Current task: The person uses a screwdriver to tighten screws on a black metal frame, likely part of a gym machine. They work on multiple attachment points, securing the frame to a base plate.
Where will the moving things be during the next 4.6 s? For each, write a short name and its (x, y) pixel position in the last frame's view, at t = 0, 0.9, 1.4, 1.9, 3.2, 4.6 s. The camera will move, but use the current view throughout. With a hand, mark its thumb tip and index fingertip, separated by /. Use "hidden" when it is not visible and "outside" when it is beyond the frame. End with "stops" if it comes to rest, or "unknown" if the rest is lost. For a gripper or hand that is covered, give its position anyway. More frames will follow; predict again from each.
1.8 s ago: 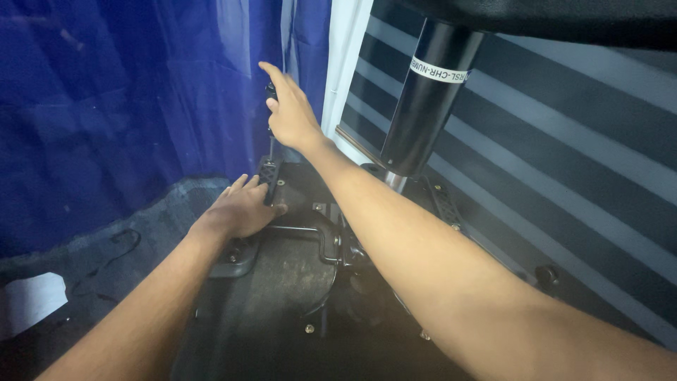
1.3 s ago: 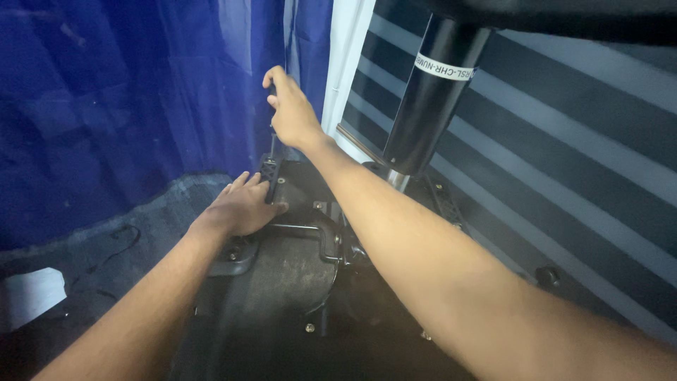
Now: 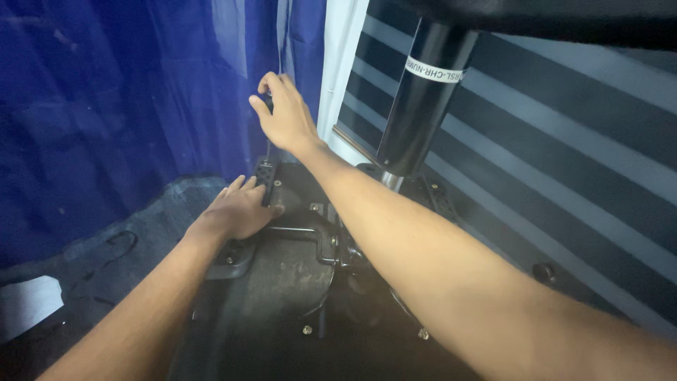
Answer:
black-handled screwdriver: (268, 125) (262, 128) (262, 127) (269, 127) (273, 128) (419, 218)
left hand: (282, 207)/(262, 186) (281, 208)/(264, 187) (281, 207)/(263, 187) (282, 207)/(261, 188) (281, 208)/(262, 189) (342, 249)/(339, 206)
right hand: (254, 100)/(264, 89) (260, 109)/(250, 96) (253, 108)/(255, 94) (256, 107)/(275, 109) (257, 105)/(277, 96) (460, 214)/(467, 213)

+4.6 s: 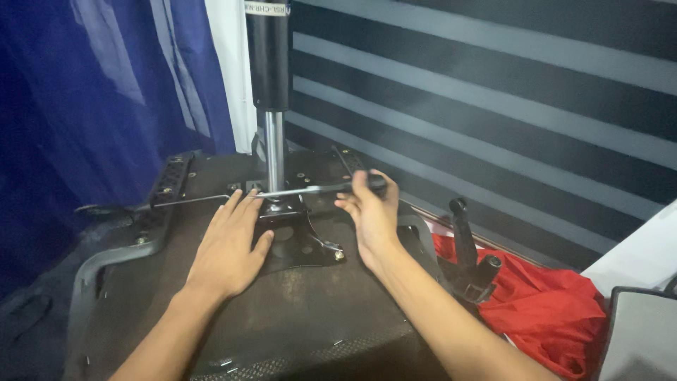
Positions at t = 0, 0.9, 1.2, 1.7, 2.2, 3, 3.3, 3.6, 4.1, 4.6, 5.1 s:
black-handled screwdriver: (330, 187) (363, 190) (362, 184) (301, 211) (315, 206) (298, 202) (303, 200) (300, 202) (307, 200) (283, 195) (294, 187)
left hand: (268, 234)/(255, 196) (265, 238)/(254, 194) (256, 236)/(245, 212) (256, 240)/(248, 216) (258, 235)/(250, 211) (280, 227)/(274, 203) (277, 235)/(274, 209) (276, 235)/(274, 209) (279, 237)/(271, 200) (266, 224)/(253, 185) (265, 221)/(253, 183)
right hand: (360, 173)/(369, 172) (368, 182)/(425, 159) (370, 176)/(429, 150) (297, 217)/(324, 191) (317, 198)/(345, 170) (297, 210)/(322, 176) (310, 202)/(338, 166) (309, 206)/(332, 169) (300, 203)/(325, 164) (278, 197)/(288, 161) (288, 195)/(299, 156)

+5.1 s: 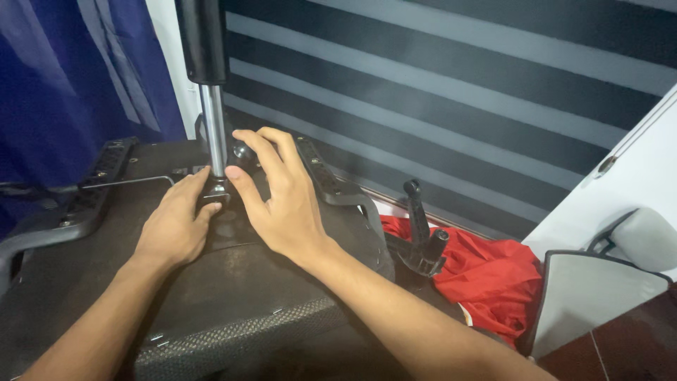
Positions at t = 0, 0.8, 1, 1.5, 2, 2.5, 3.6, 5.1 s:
right hand: (230, 171)/(240, 131) (227, 177)/(245, 135) (240, 167)/(243, 140) (225, 171)/(235, 138) (230, 175)/(237, 135) (248, 167)/(240, 135) (232, 164)/(236, 128) (229, 164)/(230, 132)

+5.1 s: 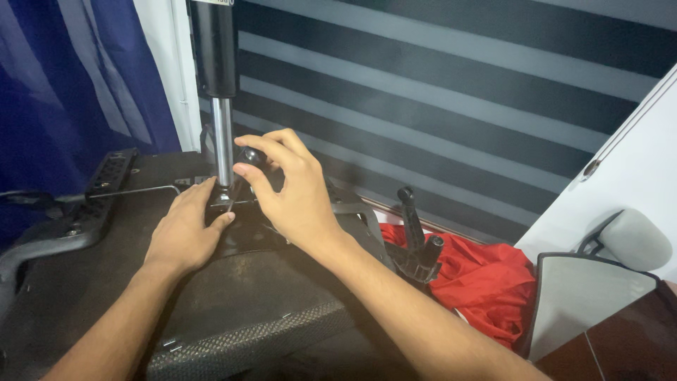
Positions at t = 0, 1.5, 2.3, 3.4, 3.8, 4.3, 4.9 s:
left hand: (230, 216)/(208, 177) (233, 213)/(206, 179) (211, 189)/(214, 182) (207, 194)/(211, 183) (205, 193)/(210, 182) (206, 193)/(209, 182) (190, 196)/(180, 179)
right hand: (237, 170)/(238, 140) (233, 172)/(237, 139) (247, 171)/(246, 131) (246, 163)/(247, 134) (245, 162)/(254, 126) (264, 165)/(258, 124) (260, 170)/(257, 125)

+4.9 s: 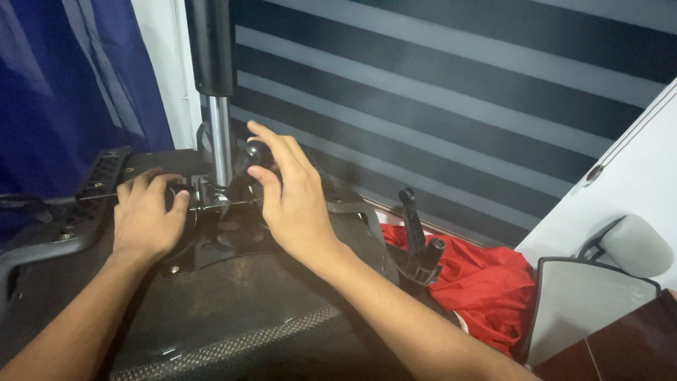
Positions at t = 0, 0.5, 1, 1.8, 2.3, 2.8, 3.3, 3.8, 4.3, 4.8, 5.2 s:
black-handled screwdriver: (245, 171) (235, 174) (234, 172) (235, 174) (238, 175) (235, 177) (229, 179) (241, 167) (236, 171) stops
right hand: (254, 170)/(252, 124) (229, 173)/(233, 136) (221, 176)/(235, 133) (228, 180)/(234, 132) (250, 174)/(234, 137) (229, 178)/(231, 142) (234, 182)/(230, 142) (247, 169)/(245, 117) (234, 173)/(233, 135) (231, 176)/(237, 136) (253, 184)/(235, 139)

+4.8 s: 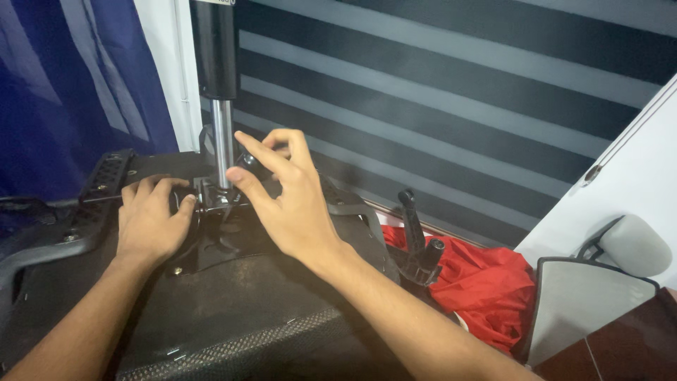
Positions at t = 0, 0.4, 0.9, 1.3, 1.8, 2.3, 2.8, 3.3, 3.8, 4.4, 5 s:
right hand: (232, 178)/(239, 139) (255, 186)/(237, 141) (229, 182)/(226, 150) (230, 179)/(236, 136) (249, 176)/(240, 127) (238, 178)/(229, 148) (236, 176)/(245, 142) (249, 182)/(244, 138) (251, 181)/(263, 128) (244, 167)/(246, 131) (244, 169)/(243, 126)

